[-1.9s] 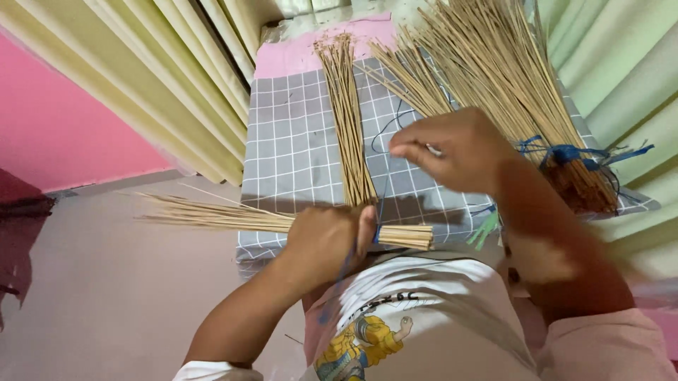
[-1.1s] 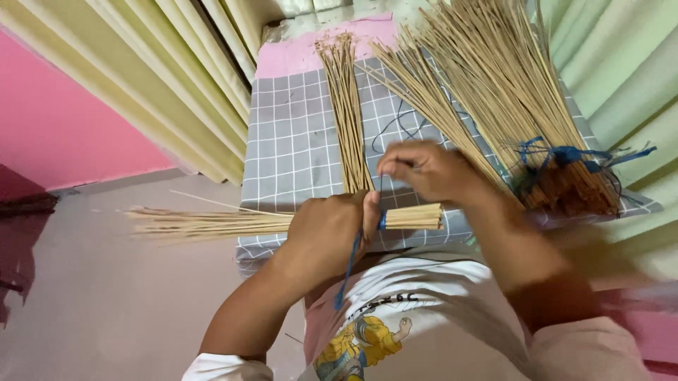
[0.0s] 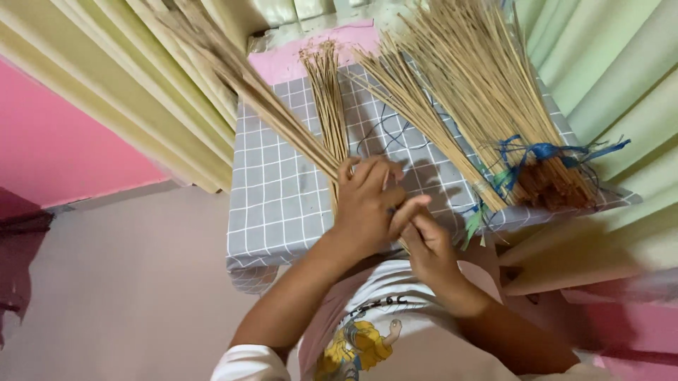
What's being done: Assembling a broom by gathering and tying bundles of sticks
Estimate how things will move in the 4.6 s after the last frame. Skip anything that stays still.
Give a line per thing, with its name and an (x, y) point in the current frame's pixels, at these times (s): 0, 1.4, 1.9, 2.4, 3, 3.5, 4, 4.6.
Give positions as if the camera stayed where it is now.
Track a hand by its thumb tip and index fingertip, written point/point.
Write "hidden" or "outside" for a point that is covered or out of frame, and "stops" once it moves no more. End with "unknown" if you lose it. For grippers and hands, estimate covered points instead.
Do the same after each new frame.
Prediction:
stick bundle with blue tie: (291, 129) (367, 153) (362, 156) (363, 163) (364, 168) (368, 161) (362, 178) (447, 130)
blue string: hidden (392, 219) (386, 211) (385, 227) (385, 234) (387, 214) (389, 239) (477, 221)
left hand: (428, 202)/(397, 202) (380, 209)/(390, 202) (385, 215)/(389, 213) (380, 227)/(386, 222) (383, 234)/(388, 222) (350, 213)/(347, 206) (385, 223)/(384, 224) (342, 205)/(336, 196)
right hand: (405, 228)/(392, 239) (402, 210)/(403, 192) (392, 209)/(385, 204) (392, 220)/(388, 222) (393, 227)/(386, 228) (425, 201)/(420, 204) (401, 223)/(397, 196) (472, 233)/(466, 208)

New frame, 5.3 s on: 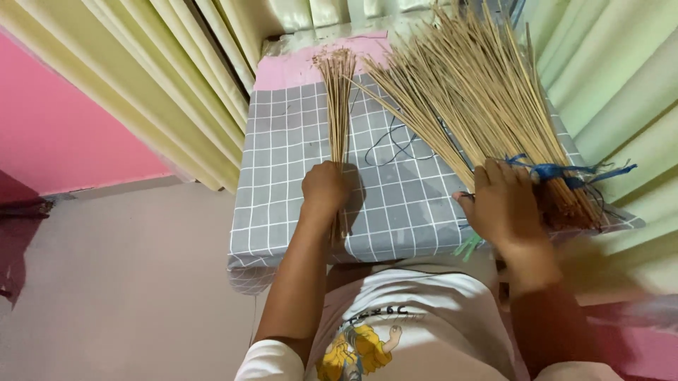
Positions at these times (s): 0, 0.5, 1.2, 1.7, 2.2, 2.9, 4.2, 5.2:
bunch of loose thin sticks: (338, 143) (330, 144) (295, 118) (290, 91) (315, 97) (351, 112) (358, 109) (359, 108)
left hand: (341, 188)/(334, 183) (340, 176)/(327, 178) (310, 145)/(308, 156) (328, 143)/(328, 143) (345, 138)/(354, 155) (365, 155)/(371, 157) (367, 158)/(366, 161) (368, 158)/(362, 170)
right hand: (461, 200)/(478, 179) (462, 204)/(473, 165) (458, 199)/(474, 164) (408, 217)/(402, 199) (363, 154)/(356, 141) (367, 146)/(363, 154) (374, 140)/(372, 143) (389, 136)/(383, 142)

